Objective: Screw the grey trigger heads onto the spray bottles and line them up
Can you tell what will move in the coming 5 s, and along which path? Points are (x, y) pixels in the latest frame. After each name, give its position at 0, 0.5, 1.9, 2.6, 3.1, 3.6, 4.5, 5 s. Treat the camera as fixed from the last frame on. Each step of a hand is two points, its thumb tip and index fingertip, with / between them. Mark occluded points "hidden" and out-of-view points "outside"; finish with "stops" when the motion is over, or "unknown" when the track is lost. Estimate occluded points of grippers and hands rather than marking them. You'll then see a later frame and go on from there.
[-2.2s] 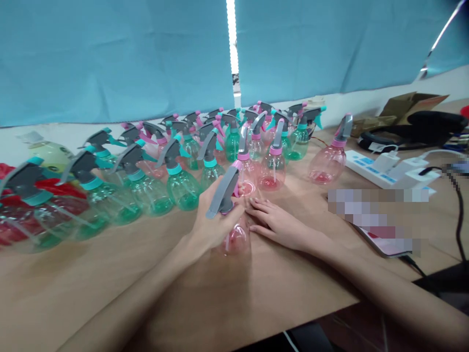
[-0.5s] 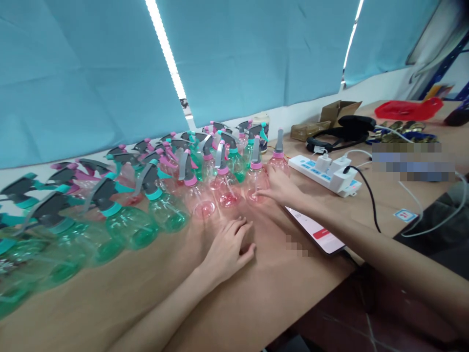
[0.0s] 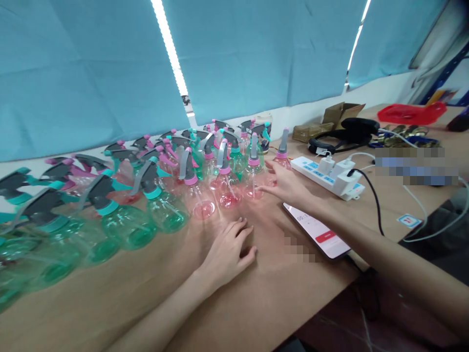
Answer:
pink spray bottle with grey trigger head: (281, 164) (280, 167) (167, 268) (158, 279) (159, 279) (158, 278) (164, 275) (163, 276)
left hand: (253, 249)/(254, 230) (252, 247)/(254, 228) (176, 269)/(174, 247) (172, 246)/(175, 218) (166, 250)/(173, 230) (169, 245)/(167, 242) (169, 246)/(175, 228) (167, 247)/(170, 237)
right hand: (257, 188)/(260, 162) (274, 181)/(277, 160) unknown

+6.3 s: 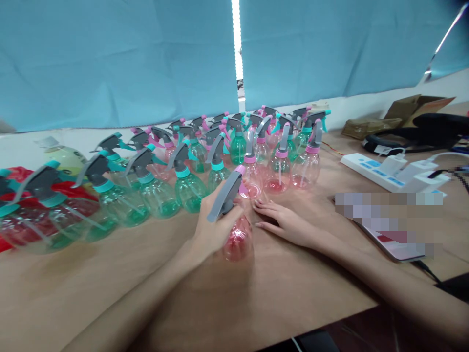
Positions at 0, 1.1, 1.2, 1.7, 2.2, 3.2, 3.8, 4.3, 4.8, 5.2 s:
left hand: (238, 206)/(243, 193) (241, 204)/(238, 203) (239, 204)/(237, 204) (243, 201)/(234, 204) (239, 206)/(235, 205) (241, 205)/(246, 194) (240, 205)/(236, 204) stops

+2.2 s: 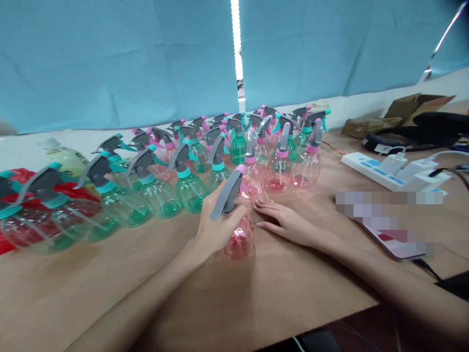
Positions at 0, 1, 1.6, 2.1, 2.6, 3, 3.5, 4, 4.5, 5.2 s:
pink spray bottle with grey trigger head: (237, 229) (237, 228) (237, 228) (237, 229) (237, 228) (237, 229) (237, 229) (236, 231) (237, 230) (296, 220)
left hand: (240, 206)/(237, 205) (242, 204)/(247, 194) (241, 204)/(237, 203) (238, 207)/(241, 203) (239, 206)/(239, 204) (239, 207)/(239, 203) (238, 206)/(238, 203) (242, 204)/(240, 205) (239, 206)/(244, 196) (313, 200)/(300, 172)
right hand: (259, 227)/(250, 208) (259, 226)/(251, 208) (259, 226)/(251, 208) (259, 226)/(251, 207) (259, 226)/(251, 207) (259, 226)/(250, 208) (259, 226)/(250, 208) (259, 226)/(250, 207) (261, 235)/(250, 214) (289, 259)/(283, 207)

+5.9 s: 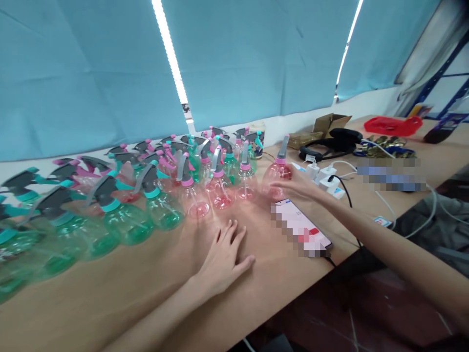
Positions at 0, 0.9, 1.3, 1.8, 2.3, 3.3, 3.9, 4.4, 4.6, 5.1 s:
pink spray bottle with grey trigger head: (278, 175) (269, 178) stops
green spray bottle with grey trigger head: outside outside outside outside outside hidden (164, 270) (178, 253) (175, 251) (175, 248)
left hand: (252, 259)/(245, 230) (252, 260)/(247, 235) (185, 306)/(187, 269) outside outside outside/(8, 343) (196, 282)/(174, 246) (194, 291)/(185, 250) stops
right hand: (271, 184)/(276, 168) (263, 200)/(275, 176) (180, 265)/(180, 245) outside outside outside/(4, 294) (160, 236)/(156, 232) (164, 225)/(167, 225) (157, 226)/(164, 225) (156, 220)/(173, 223)

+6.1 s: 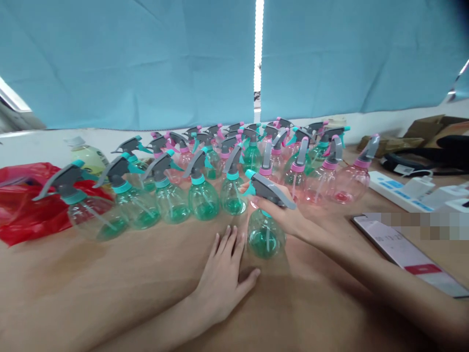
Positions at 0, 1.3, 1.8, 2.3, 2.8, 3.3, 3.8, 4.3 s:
right hand: (250, 198)/(246, 195) (260, 204)/(254, 204) (262, 203)/(251, 201) (261, 201)/(243, 190) (260, 204)/(240, 193) (263, 205)/(250, 202) (268, 204)/(259, 206) (261, 204)/(258, 205)

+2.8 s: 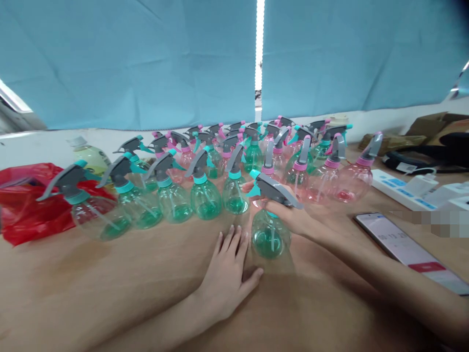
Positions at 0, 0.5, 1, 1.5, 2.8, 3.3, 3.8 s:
right hand: (263, 203)/(243, 191) (266, 203)/(253, 200) (272, 202)/(263, 204) (265, 202)/(261, 204) unknown

